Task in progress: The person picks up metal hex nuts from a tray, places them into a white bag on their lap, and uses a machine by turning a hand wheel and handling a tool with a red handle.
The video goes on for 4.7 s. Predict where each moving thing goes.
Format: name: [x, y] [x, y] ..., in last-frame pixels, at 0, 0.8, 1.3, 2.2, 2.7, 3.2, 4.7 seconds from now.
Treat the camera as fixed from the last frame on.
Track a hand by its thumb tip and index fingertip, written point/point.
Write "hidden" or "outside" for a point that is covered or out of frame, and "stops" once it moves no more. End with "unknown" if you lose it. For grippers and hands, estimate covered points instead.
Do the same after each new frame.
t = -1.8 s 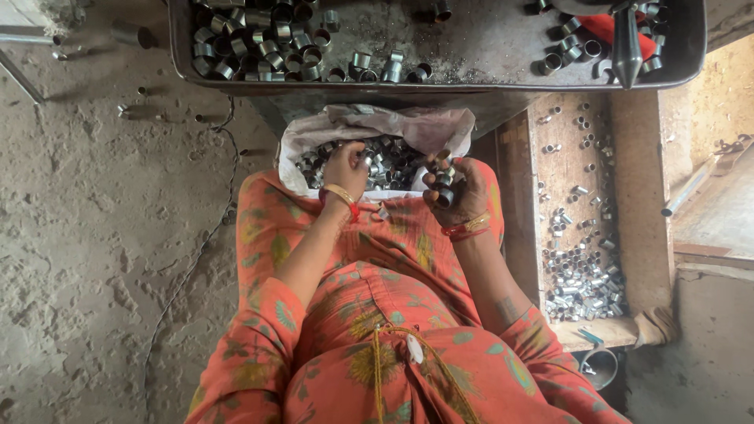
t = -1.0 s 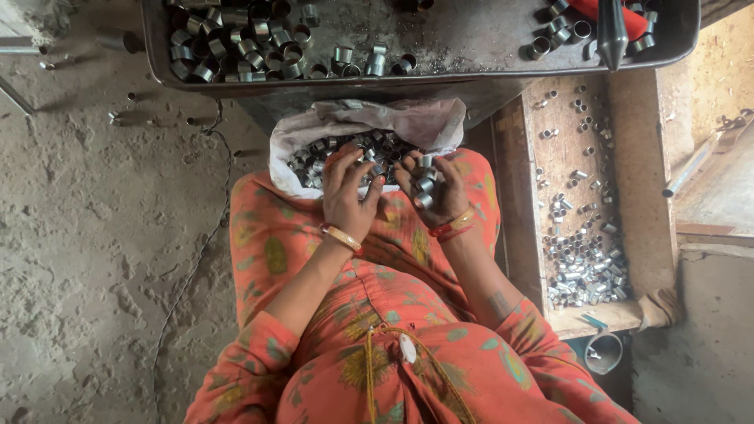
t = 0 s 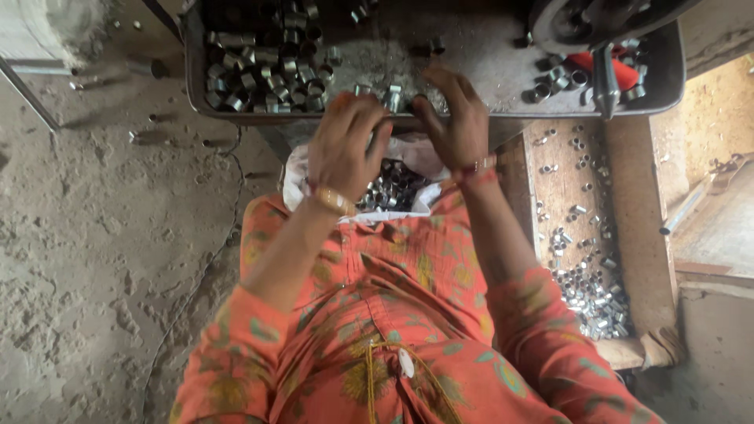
large handful of metal rings: [390, 98] [411, 71] [417, 62] [388, 172] [390, 176] [366, 180] [362, 173]
left hand: [387, 125]/[378, 110] [403, 91]/[403, 52] [420, 69]/[414, 34] [368, 185]/[368, 145] [343, 175]/[352, 164] [338, 173]/[350, 169] [343, 163]/[361, 165]
right hand: [419, 100]/[430, 74] [422, 67]/[418, 58] [454, 29]/[434, 38] [417, 147]/[388, 139] [424, 151]/[401, 147] [409, 136]/[389, 134] [373, 111]/[369, 98]

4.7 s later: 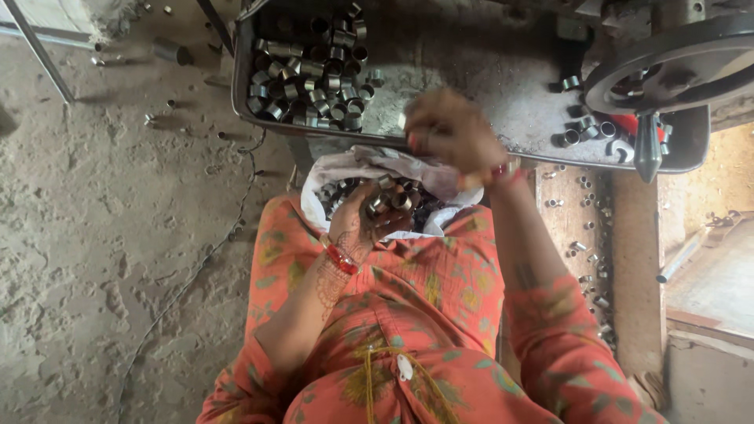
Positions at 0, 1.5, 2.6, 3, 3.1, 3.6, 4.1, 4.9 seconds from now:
red-handled metal tool: [628, 122] [628, 122] [628, 122] [628, 122] [628, 122] [642, 102] outside outside
left hand: [371, 184]/[388, 188] [384, 195]/[396, 184] [415, 181]/[428, 179] [437, 114]/[443, 113] [440, 114]/[445, 114] [438, 117]/[441, 114] [431, 113]/[436, 114] [416, 105]/[414, 107]
right hand: [411, 141]/[409, 128] outside outside [616, 117]/[639, 87] [615, 119]/[635, 86] [619, 121]/[647, 95] [726, 228]/outside outside

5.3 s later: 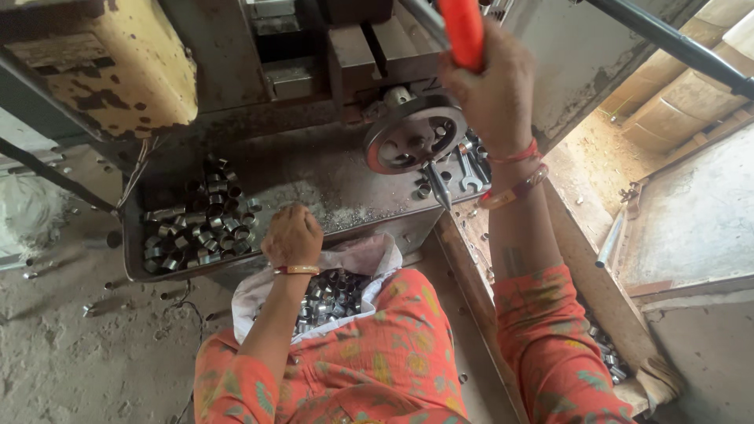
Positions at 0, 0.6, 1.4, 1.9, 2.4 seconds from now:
red-handled metal tool: [462, 29] [427, 29] outside [430, 11] [446, 29]
left hand: [305, 214]/[306, 217] [409, 65]/[395, 32] [422, 69]/outside [438, 65]/outside [451, 49]/outside
right hand: [446, 58]/[460, 34] [423, 71]/[440, 46] outside outside [455, 7]/outside

